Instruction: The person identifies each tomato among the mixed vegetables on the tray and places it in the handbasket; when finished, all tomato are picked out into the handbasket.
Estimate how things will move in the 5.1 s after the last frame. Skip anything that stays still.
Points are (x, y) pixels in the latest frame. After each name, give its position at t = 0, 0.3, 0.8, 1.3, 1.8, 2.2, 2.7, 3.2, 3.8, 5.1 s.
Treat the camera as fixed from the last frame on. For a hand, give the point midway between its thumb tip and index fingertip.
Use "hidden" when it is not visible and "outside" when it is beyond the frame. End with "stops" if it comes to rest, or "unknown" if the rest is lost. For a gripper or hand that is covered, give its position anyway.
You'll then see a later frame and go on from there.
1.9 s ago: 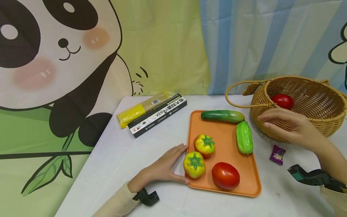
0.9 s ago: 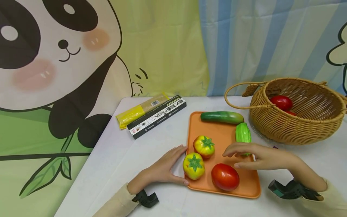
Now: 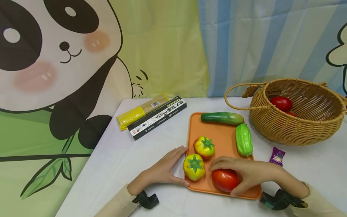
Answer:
red tomato: (225, 178) (225, 178) (226, 175) (230, 165) (237, 156) (246, 148) (258, 137) (270, 119) (280, 107) (292, 97)
right hand: (219, 183) (217, 185) (220, 181) (224, 171) (231, 161) (239, 152) (252, 141) (267, 122) (280, 108) (289, 94)

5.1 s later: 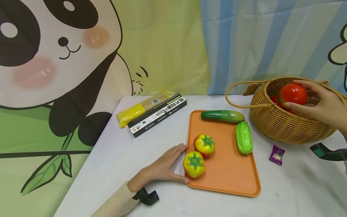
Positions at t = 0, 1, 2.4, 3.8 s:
red tomato: (293, 96) (284, 105) (296, 115) (296, 115)
right hand: (291, 92) (283, 104) (290, 98) (257, 105)

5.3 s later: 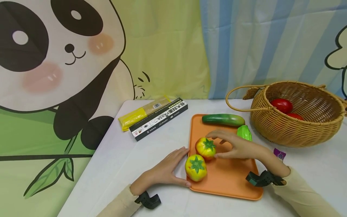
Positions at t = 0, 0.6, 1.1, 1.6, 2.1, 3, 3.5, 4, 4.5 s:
yellow-red tomato with green calyx: (205, 148) (210, 151) (213, 151) (215, 150) (220, 143) (235, 131) (246, 122) (259, 111) (269, 104)
right hand: (210, 147) (205, 156) (207, 155) (209, 153) (216, 147) (231, 136) (244, 126) (257, 114) (268, 105)

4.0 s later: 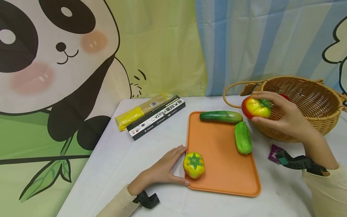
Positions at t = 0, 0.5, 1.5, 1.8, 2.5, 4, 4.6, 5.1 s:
yellow-red tomato with green calyx: (256, 108) (266, 101) (282, 90) (281, 90) (280, 98) (281, 102) stops
right hand: (255, 111) (266, 102) (281, 87) (279, 87) (275, 94) (273, 95) (272, 97) (265, 103)

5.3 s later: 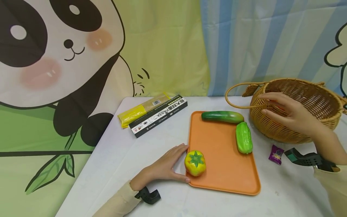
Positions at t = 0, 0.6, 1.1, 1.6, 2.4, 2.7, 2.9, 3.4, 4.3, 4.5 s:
yellow-red tomato with green calyx: (195, 163) (195, 163) (195, 163) (195, 163) (195, 163) (195, 165) (197, 166) (201, 167) (211, 164) (214, 162)
right hand: (261, 106) (239, 120) (219, 131) (208, 146) (195, 162) (193, 167) (194, 170) (198, 170) (208, 167) (211, 165)

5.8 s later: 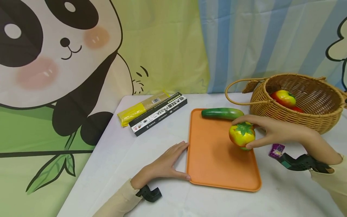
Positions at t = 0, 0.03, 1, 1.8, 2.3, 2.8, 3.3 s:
yellow-red tomato with green calyx: (242, 134) (243, 134) (272, 116) (305, 98) (316, 95) (316, 98) (311, 101)
right hand: (239, 136) (240, 136) (272, 116) (305, 93) (315, 88) (314, 92) (307, 97)

